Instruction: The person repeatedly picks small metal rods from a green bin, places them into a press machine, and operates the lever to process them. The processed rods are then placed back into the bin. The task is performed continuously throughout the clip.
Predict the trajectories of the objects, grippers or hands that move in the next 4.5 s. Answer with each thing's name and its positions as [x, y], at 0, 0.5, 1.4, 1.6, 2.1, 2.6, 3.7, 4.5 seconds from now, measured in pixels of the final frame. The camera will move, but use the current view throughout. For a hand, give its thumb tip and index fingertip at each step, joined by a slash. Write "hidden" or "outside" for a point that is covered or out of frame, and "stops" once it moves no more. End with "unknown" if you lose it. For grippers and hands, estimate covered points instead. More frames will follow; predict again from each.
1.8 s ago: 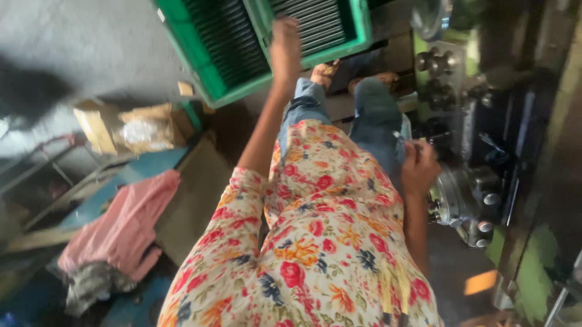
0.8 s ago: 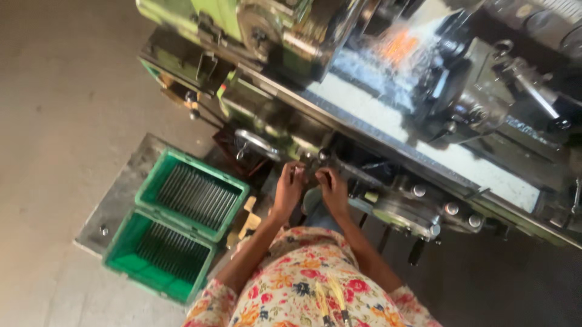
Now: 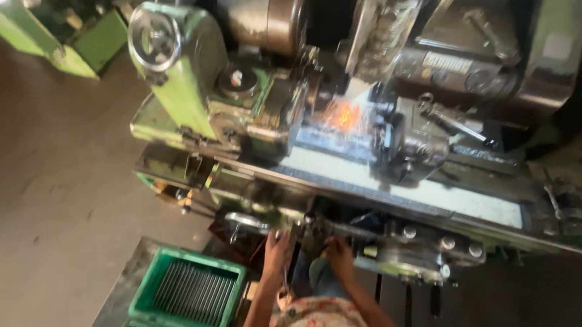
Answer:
chrome tailstock lever with black knob: [462, 128] [462, 128] [462, 128] [462, 128] [462, 128] [462, 128] [462, 128] [452, 148]
small steel rod: [282, 259] [282, 271] [284, 286] [286, 289] [302, 286] [302, 260] [314, 234] [342, 149]
metal clamp collar (drive dog): [277, 235] [283, 247] [296, 258] [297, 263] [300, 252] [306, 233] [325, 205] [319, 134]
left hand: [288, 232]/[288, 231] [292, 246]/[290, 248] [307, 259]/[301, 267] [309, 262]/[302, 274] [308, 250]/[306, 263] [318, 235]/[317, 246] [336, 204]/[328, 221] [335, 119]/[333, 121]
right hand: [329, 234]/[324, 235] [306, 250]/[305, 242] [321, 263]/[313, 259] [321, 265]/[315, 260] [321, 245]/[323, 237] [334, 240]/[341, 233] [390, 238]/[401, 234] [465, 168]/[484, 168]

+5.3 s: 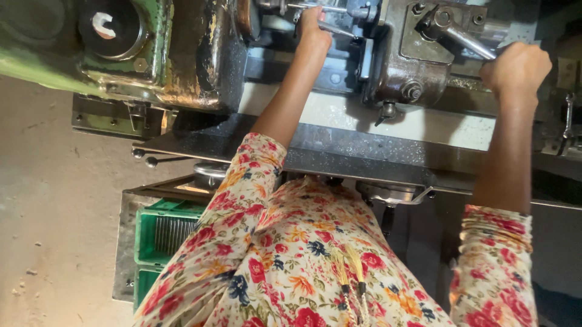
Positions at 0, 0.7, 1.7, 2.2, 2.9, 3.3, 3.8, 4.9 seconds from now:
chrome tailstock lever with black knob: [471, 44] [472, 44] [478, 40] [467, 52] [483, 47] hidden hidden hidden
small steel rod: [336, 30] hidden [318, 21] hidden hidden hidden hidden hidden
small steel rod: [318, 7] hidden [316, 14] [313, 40] [309, 76] [327, 134] [334, 152] [323, 173]
metal clamp collar (drive dog): [284, 5] hidden [293, 5] [295, 21] [299, 43] [328, 93] [333, 121] [324, 159]
dark metal snap gauge: hidden hidden hidden hidden hidden [421, 178] [352, 165] [327, 195]
right hand: [496, 68]/[506, 66] [499, 67]/[508, 60] [509, 62]/[516, 57] [482, 82]/[496, 79] [434, 185]/[444, 185] [420, 181]/[424, 178] [351, 167]/[350, 160] [329, 194]/[335, 185]

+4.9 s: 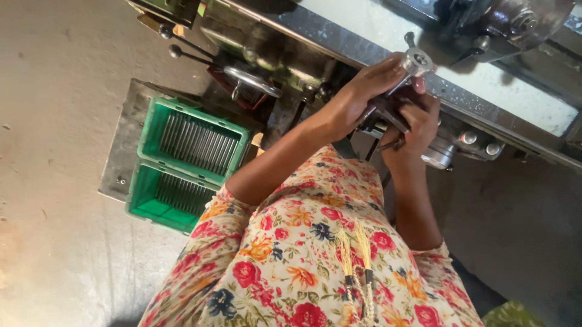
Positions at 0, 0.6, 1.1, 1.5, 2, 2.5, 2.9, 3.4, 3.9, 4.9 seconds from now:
small steel rod: [393, 89] [227, 85] [210, 102] [211, 106] [259, 80] [224, 111] [271, 100] [251, 99] [235, 87] hidden
metal clamp collar (drive dog): [417, 61] [221, 53] [193, 73] [195, 77] [253, 77] [224, 110] [271, 100] [278, 112] [265, 98] [385, 126]
left hand: [394, 72]/[415, 78] [220, 59]/[230, 53] [192, 78]/[206, 79] [195, 81]/[204, 80] [266, 72]/[263, 73] [238, 95]/[243, 108] [284, 90]/[283, 96] [281, 101]/[273, 106] [270, 94]/[265, 96] unknown
right hand: [394, 112]/[404, 103] [560, 258]/[553, 260] [488, 288]/[485, 295] [474, 269]/[473, 276] [378, 139]/[385, 138] [417, 89]/[418, 96] [305, 91]/[297, 98] [293, 98]/[295, 109] [275, 96]/[284, 109] [376, 125]/[381, 124]

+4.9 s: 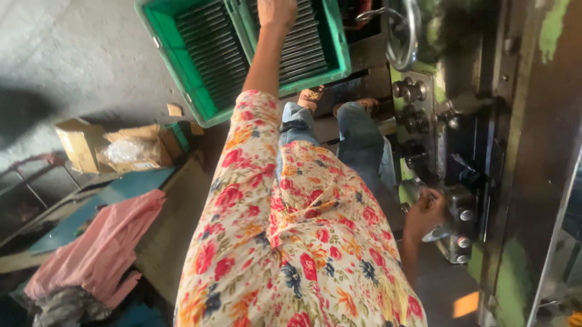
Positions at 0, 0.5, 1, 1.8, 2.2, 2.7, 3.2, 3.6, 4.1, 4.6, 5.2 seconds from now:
small steel rod: hidden hidden hidden [431, 111] [440, 129] [439, 120] [380, 144] [391, 140] [400, 154] [420, 172] [446, 163]
metal clamp collar (drive dog): [429, 197] [419, 176] [407, 178] [458, 136] [450, 145] [433, 132] [417, 120] [432, 135] [446, 155] [465, 156] [490, 160]
right hand: [425, 189]/[428, 191] [419, 173]/[424, 175] [405, 175]/[411, 177] [456, 134]/[457, 132] [456, 150]/[449, 144] [385, 164]/[379, 166] [433, 154]/[448, 145] [422, 161]/[431, 155] [431, 182]/[438, 173] [479, 198]/[501, 203] [465, 187]/[489, 192]

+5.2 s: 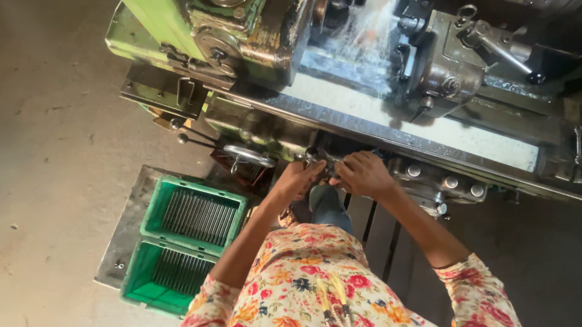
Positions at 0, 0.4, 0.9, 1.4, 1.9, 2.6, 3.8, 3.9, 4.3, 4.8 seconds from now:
chrome tailstock lever with black knob: [506, 55] [506, 55] [506, 55] [494, 58] [495, 61] [493, 64] stops
small steel rod: hidden hidden hidden hidden [371, 18] [370, 21] [367, 33] [368, 34] [367, 38] [370, 33]
small steel rod: [298, 186] [328, 154] [342, 107] [358, 72] [371, 63] [384, 38] [366, 37] [367, 38] [367, 41] [369, 36]
metal clamp collar (drive dog): hidden hidden hidden hidden [347, 13] [347, 13] [348, 21] [349, 22] [348, 26] [350, 22]
metal clamp collar (drive dog): [311, 161] [334, 133] [343, 79] [346, 45] hidden hidden [334, 42] [334, 43] [333, 46] [335, 40]
left hand: [320, 161]/[309, 177] [346, 133]/[340, 149] [349, 86]/[353, 92] [357, 43]/[357, 43] [366, 27]/[364, 30] [374, 9]/[370, 4] [352, 11]/[348, 11] [351, 13]/[347, 13] [350, 17]/[347, 18] [352, 13]/[353, 16]
right hand: [326, 182]/[337, 168] [353, 148]/[377, 150] [513, 89]/[511, 104] [500, 87]/[523, 83] [503, 87]/[518, 85] [507, 87]/[514, 86] [509, 87]/[517, 82] [509, 86]/[516, 82] [510, 82]/[515, 79] [509, 81]/[516, 76]

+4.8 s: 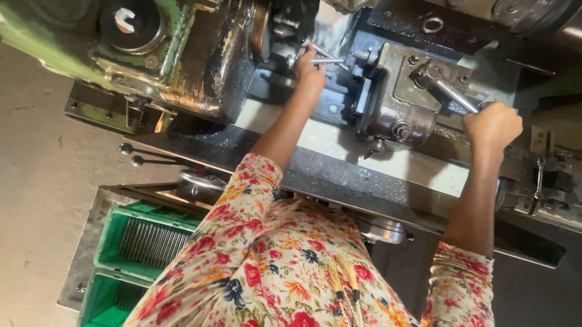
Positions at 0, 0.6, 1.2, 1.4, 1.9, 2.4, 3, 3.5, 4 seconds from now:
small steel rod: [328, 56] [317, 52] [327, 52] [324, 52] [324, 51] [271, 59] [187, 188] [235, 208] [188, 212]
small steel rod: [326, 61] [318, 59] [332, 46] [330, 48] [330, 47] [326, 47] hidden hidden hidden
metal clamp collar (drive dog): [306, 44] [296, 41] hidden hidden hidden [257, 68] [207, 185] [235, 209] [223, 219]
metal clamp collar (drive dog): [291, 62] [285, 59] [304, 40] [302, 41] [299, 40] hidden hidden hidden hidden
left hand: [308, 32]/[310, 35] [299, 29]/[297, 31] [306, 28]/[310, 29] [304, 28]/[307, 30] [303, 25]/[308, 28] [272, 73]/[267, 72] [225, 180]/[221, 186] [251, 199]/[241, 203] [222, 210]/[217, 216]
right hand: [475, 116]/[483, 111] [477, 120]/[484, 113] [485, 120]/[492, 115] [483, 121]/[490, 118] [469, 128]/[478, 126] [429, 234]/[430, 225] [288, 195]/[288, 198] [270, 195]/[265, 203] [243, 207]/[251, 221]

